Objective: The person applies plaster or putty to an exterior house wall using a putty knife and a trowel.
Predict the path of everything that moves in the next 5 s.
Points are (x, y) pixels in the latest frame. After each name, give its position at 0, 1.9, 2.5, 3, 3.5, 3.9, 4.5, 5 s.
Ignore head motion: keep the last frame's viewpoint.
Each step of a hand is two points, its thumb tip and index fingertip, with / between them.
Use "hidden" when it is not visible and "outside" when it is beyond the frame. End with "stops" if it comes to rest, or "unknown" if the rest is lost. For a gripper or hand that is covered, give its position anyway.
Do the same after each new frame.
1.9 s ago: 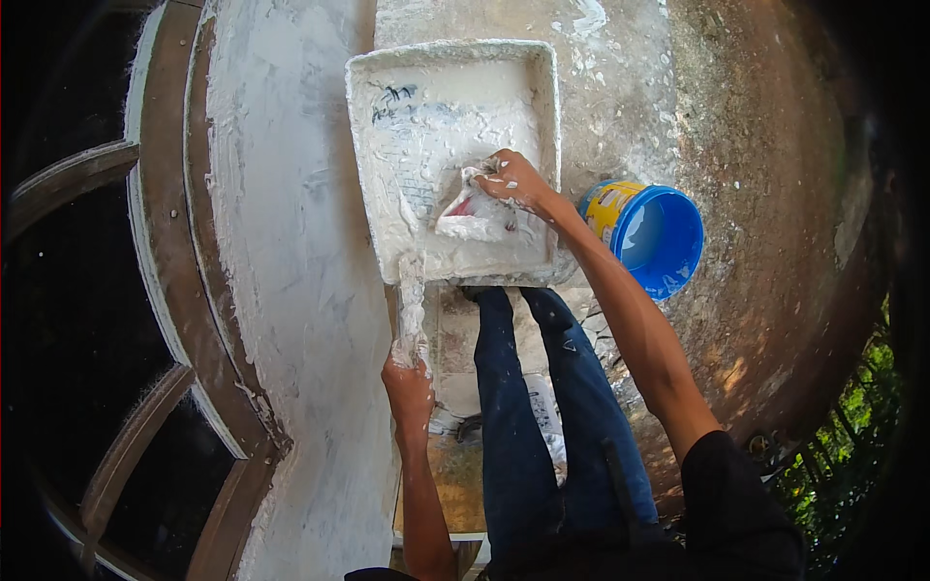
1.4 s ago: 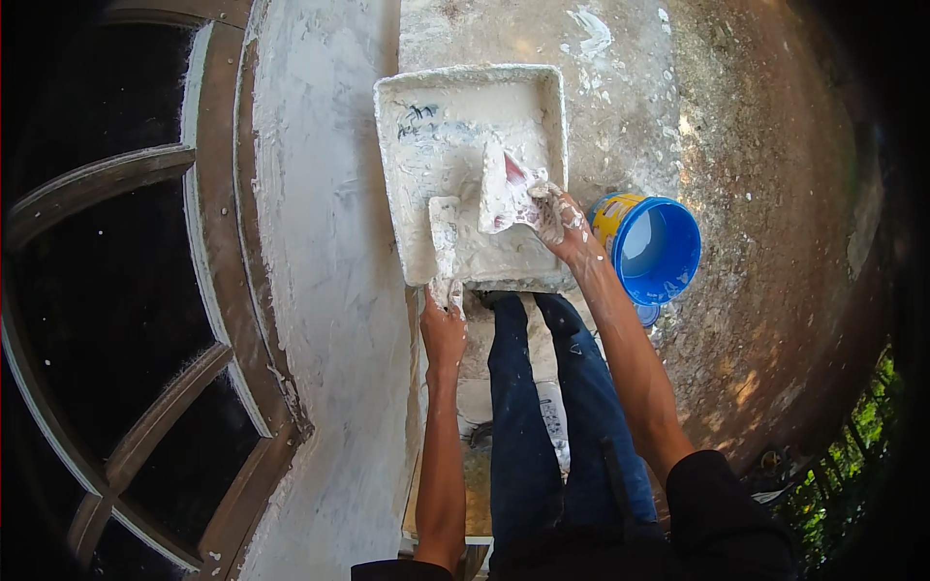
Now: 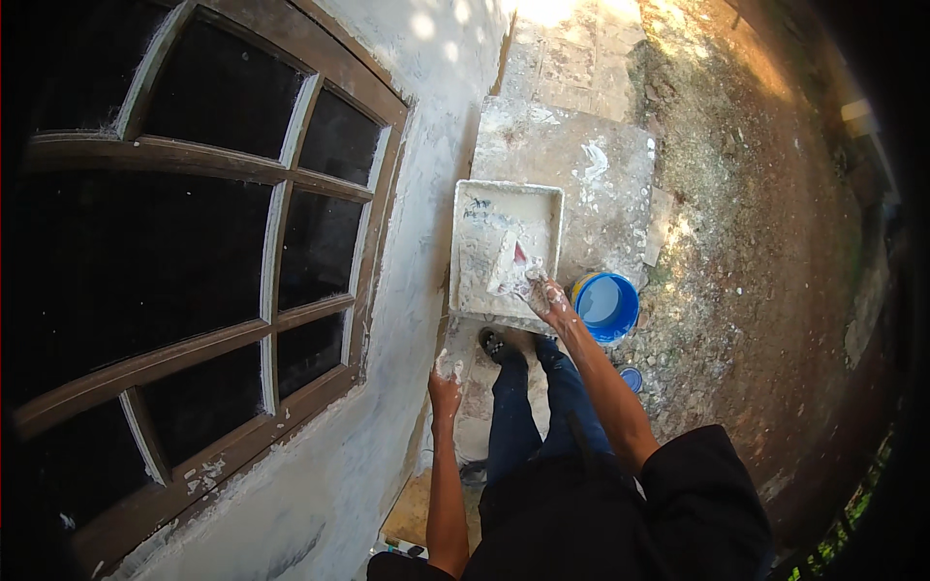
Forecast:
wide red plaster-covered scraper: (514, 267) (518, 272) (452, 356) (374, 480) (357, 525) (340, 538) (324, 553) (323, 557)
narrow plaster-covered putty knife: (449, 359) (428, 433) (427, 445) (416, 495) (403, 517) (408, 522) (366, 561) (355, 576)
left hand: (457, 365)/(443, 351) (430, 448)/(418, 426) (438, 462)/(419, 449) (433, 502)/(416, 496) (427, 527)/(408, 522) (428, 525)/(407, 523) (378, 562)/(356, 556) (364, 577)/(345, 571)
right hand: (548, 281)/(528, 267) (534, 280)/(526, 281) (478, 360)/(464, 355) (392, 475)/(384, 474) (377, 525)/(367, 520) (359, 542)/(350, 529) (344, 553)/(333, 546) (348, 560)/(336, 551)

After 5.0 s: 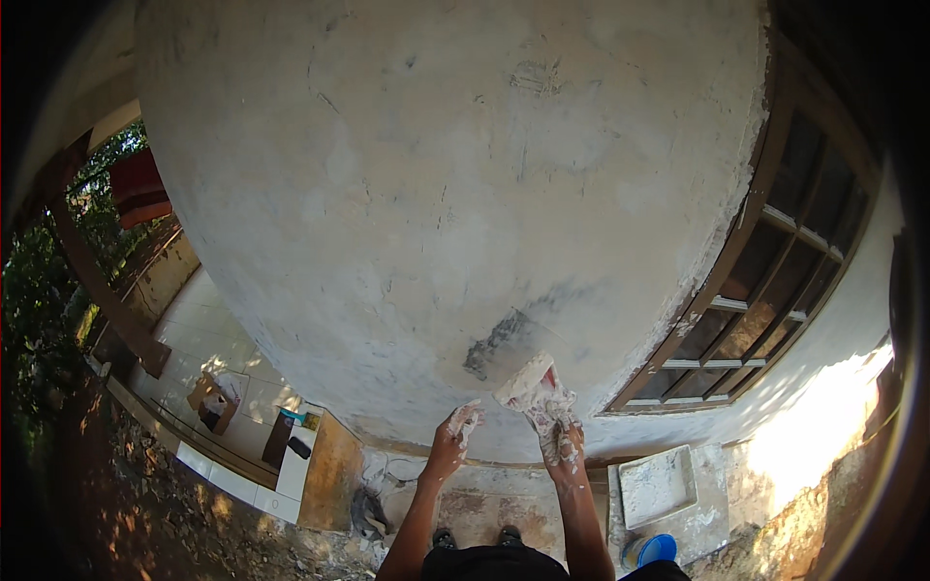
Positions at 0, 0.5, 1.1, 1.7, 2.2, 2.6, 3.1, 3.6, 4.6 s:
wide red plaster-covered scraper: (535, 389) (468, 379) (403, 389) (377, 409) (386, 405) (414, 410) (451, 424) (531, 450) (635, 483)
narrow plaster-covered putty knife: (466, 417) (438, 421) (389, 425) (362, 439) (382, 442) (404, 444) (435, 453) (506, 466) (618, 497)
left hand: (473, 430)/(477, 406) (442, 432)/(442, 411) (398, 433)/(396, 420) (368, 450)/(365, 435) (394, 461)/(376, 441) (410, 452)/(399, 444) (442, 464)/(438, 448) (509, 472)/(515, 457) (616, 505)/(617, 491)
right hand: (565, 420)/(559, 406) (494, 413)/(492, 398) (431, 417)/(434, 402) (414, 431)/(414, 420) (423, 427)/(425, 417) (448, 430)/(456, 410) (512, 446)/(526, 436) (633, 493)/(637, 492) (678, 485)/(680, 490)

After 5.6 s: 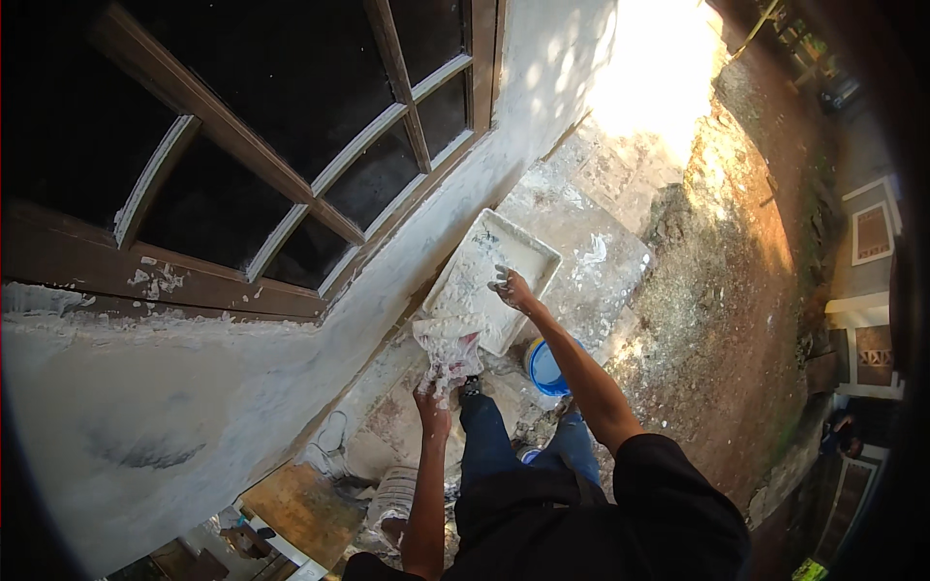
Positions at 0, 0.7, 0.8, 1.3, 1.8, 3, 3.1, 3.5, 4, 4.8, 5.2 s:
wide red plaster-covered scraper: (449, 346) (580, 345) (589, 342) (637, 329) (658, 251) (641, 121) (648, 109) (653, 115) (652, 106) (629, 92) (622, 83)
narrow plaster-covered putty knife: (440, 378) (579, 381) (587, 378) (630, 360) hidden hidden hidden hidden hidden hidden hidden
left hand: (440, 379)/(442, 364) (581, 384)/(573, 371) (590, 381)/(581, 368) (636, 365)/(618, 355) (660, 287)/(651, 276) (657, 148)/(648, 143) (664, 133)/(653, 126) (673, 139)/(662, 138) (676, 127)/(662, 125) (650, 110)/(636, 109) (642, 105)/(628, 98)
right hand: (489, 287)/(499, 264) (637, 298)/(620, 295) (654, 306)/(633, 304) (709, 305)/(687, 299) (720, 243)/(700, 234) (687, 87)/(677, 91) (688, 79)/(677, 84) (685, 71)/(676, 77) (659, 93)/(648, 94) (659, 81)/(649, 82) (663, 62)/(654, 62)

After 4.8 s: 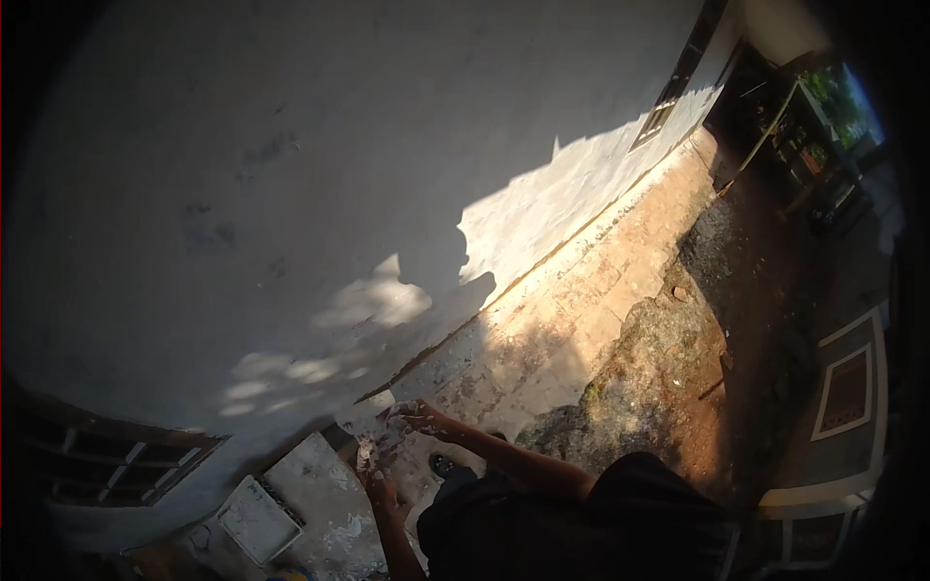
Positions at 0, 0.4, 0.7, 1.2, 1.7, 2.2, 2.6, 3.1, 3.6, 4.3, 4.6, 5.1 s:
wide red plaster-covered scraper: (371, 423) (382, 395) (440, 351) (566, 271) (605, 216) (643, 156) (666, 107) (681, 66) (665, 53) (678, 63) (658, 52) (684, 61)
narrow plaster-covered putty knife: hidden hidden hidden (553, 269) (604, 223) (633, 171) (649, 122) (660, 111) (646, 110) (655, 101) stops
left hand: (379, 460)/(371, 447) (391, 435)/(380, 421) (434, 392)/(428, 376) (557, 298)/(559, 289) (608, 233)/(611, 226) (638, 178)/(638, 170) (652, 125)/(650, 120) (661, 114)/(660, 109) (649, 113)/(645, 108) (657, 106)/(656, 100) stops
right hand: (406, 421)/(396, 417) (419, 394)/(407, 390) (467, 375)/(457, 365) (574, 303)/(579, 289) (614, 248)/(622, 237) (658, 180)/(652, 176) (669, 115)/(663, 116) (677, 70)/(674, 73) (658, 61)/(660, 61) (672, 72)/(673, 72) (654, 64)/(656, 66) (677, 68)/(677, 71)

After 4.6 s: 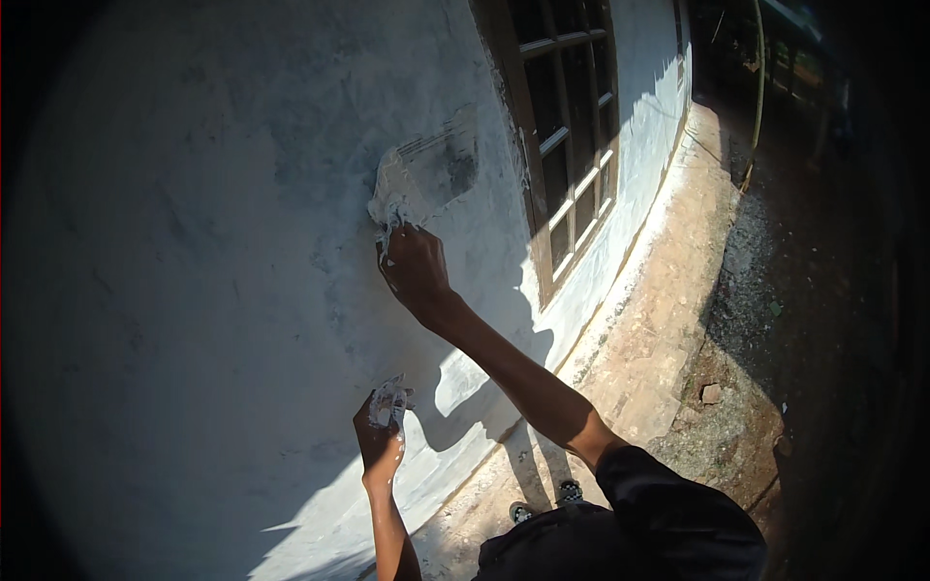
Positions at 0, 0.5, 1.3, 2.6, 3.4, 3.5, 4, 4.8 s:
wide red plaster-covered scraper: (392, 192) (480, 146) (401, 194) (354, 266) (506, 134) (508, 119) (393, 242) (375, 225)
narrow plaster-covered putty knife: (389, 401) (385, 405) (390, 409) (391, 403) (425, 378) (431, 380) (428, 394) (419, 393)
left hand: (401, 404)/(400, 384) (397, 411)/(399, 390) (400, 414)/(399, 395) (404, 403)/(398, 386) (437, 375)/(431, 358) (443, 374)/(435, 359) (443, 386)/(434, 375) (431, 396)/(424, 376)
right hand: (388, 247)/(398, 246) (468, 193)/(470, 201) (432, 216)/(429, 206) (385, 306)/(385, 293) (516, 169)/(518, 157) (513, 168)/(515, 156) (420, 292)/(415, 277) (401, 276)/(402, 262)

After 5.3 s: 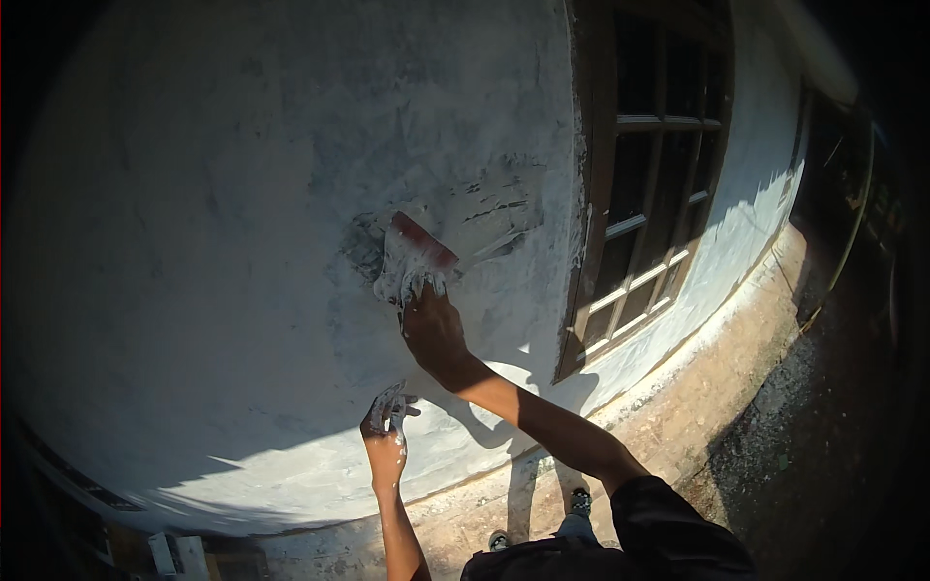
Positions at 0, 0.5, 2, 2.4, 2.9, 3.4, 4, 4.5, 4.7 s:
wide red plaster-covered scraper: (417, 254) (429, 292) (520, 241) (475, 217) (418, 256) (470, 209) (445, 246) (474, 236) (420, 247)
narrow plaster-covered putty knife: (389, 405) (464, 322) (604, 196) (597, 206) (600, 211) (590, 205) (572, 180) (601, 175) (581, 174)
left hand: (404, 405)/(403, 386) (485, 332)/(460, 319) (548, 244)/(545, 238) (444, 249)/(440, 242) (415, 299)/(413, 301) (507, 228)/(506, 227) (469, 263)/(469, 268) (472, 269)/(460, 262) (403, 279)/(388, 275)
right hand: (416, 314)/(420, 303) (476, 346)/(461, 303) (614, 206)/(609, 188) (605, 218)/(607, 199) (610, 223)/(609, 206) (593, 211)/(588, 199) (577, 192)/(574, 174) (611, 178)/(598, 173) (581, 178)/(569, 172)

